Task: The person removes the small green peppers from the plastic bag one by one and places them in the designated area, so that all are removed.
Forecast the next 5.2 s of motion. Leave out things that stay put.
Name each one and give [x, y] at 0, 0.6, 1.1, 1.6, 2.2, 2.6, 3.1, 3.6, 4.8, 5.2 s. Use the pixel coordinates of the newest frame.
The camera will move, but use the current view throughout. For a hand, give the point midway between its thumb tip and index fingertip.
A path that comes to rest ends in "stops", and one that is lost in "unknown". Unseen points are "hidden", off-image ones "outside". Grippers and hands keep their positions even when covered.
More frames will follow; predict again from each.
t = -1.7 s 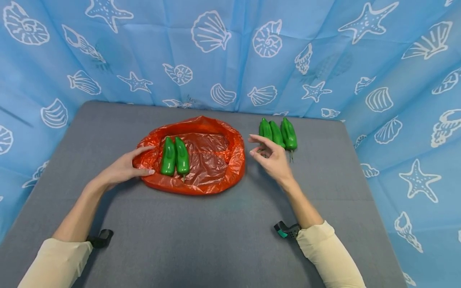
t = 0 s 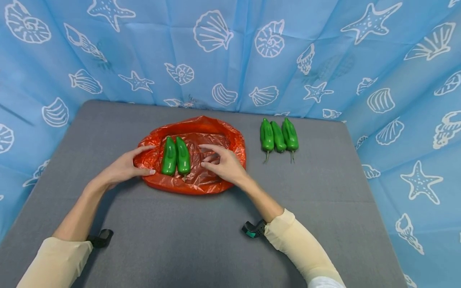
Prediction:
small green pepper: [183, 156] [183, 156] [183, 156] [183, 156] [188, 150] [194, 145] [205, 142] [216, 141] [248, 147] [259, 152]
right hand: [204, 156] [193, 157] [186, 160] [183, 161] [190, 155] [196, 150] [207, 148] [220, 147] [252, 154] [263, 158]

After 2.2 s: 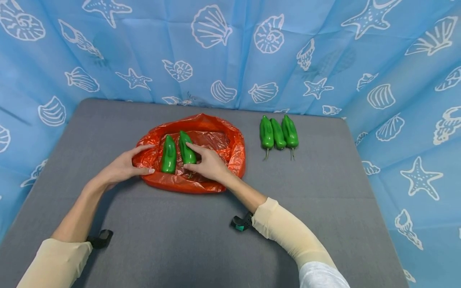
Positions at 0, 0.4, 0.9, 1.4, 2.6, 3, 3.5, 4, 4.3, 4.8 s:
small green pepper: [187, 149] [193, 143] [204, 140] [216, 139] [247, 145] [259, 150] [272, 156] [277, 162] stops
right hand: [189, 154] [196, 148] [207, 146] [219, 145] [252, 151] [263, 156] [277, 164] [282, 168] stops

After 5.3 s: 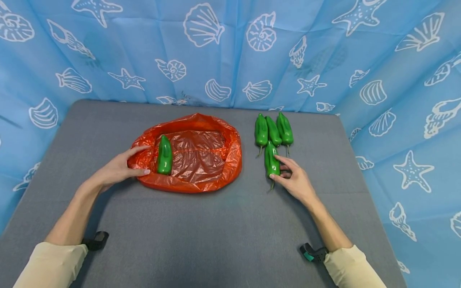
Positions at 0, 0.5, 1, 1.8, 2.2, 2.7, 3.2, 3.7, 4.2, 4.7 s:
right hand: [278, 166] [276, 157] [259, 154] [222, 151] [202, 151] [184, 155] [173, 158] [166, 161] stops

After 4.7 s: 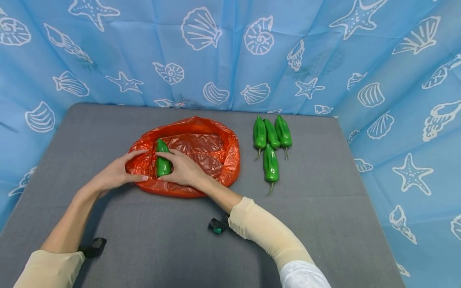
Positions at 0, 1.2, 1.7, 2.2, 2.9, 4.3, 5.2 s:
small green pepper: [164, 158] [179, 152] [188, 147] [197, 145] [210, 146] [242, 149] [257, 151]
right hand: [161, 165] [178, 158] [189, 151] [197, 150] [211, 151] [244, 154] [263, 158]

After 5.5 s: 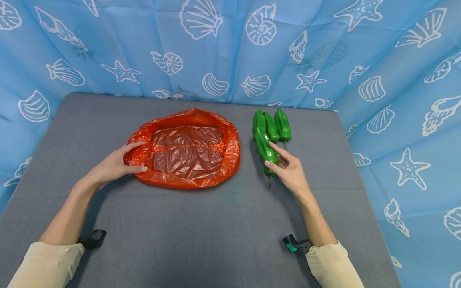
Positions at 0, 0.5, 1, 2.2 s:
small green pepper: [265, 147] [277, 152] [283, 153] [283, 157]
right hand: [271, 153] [284, 156] [290, 159] [289, 164]

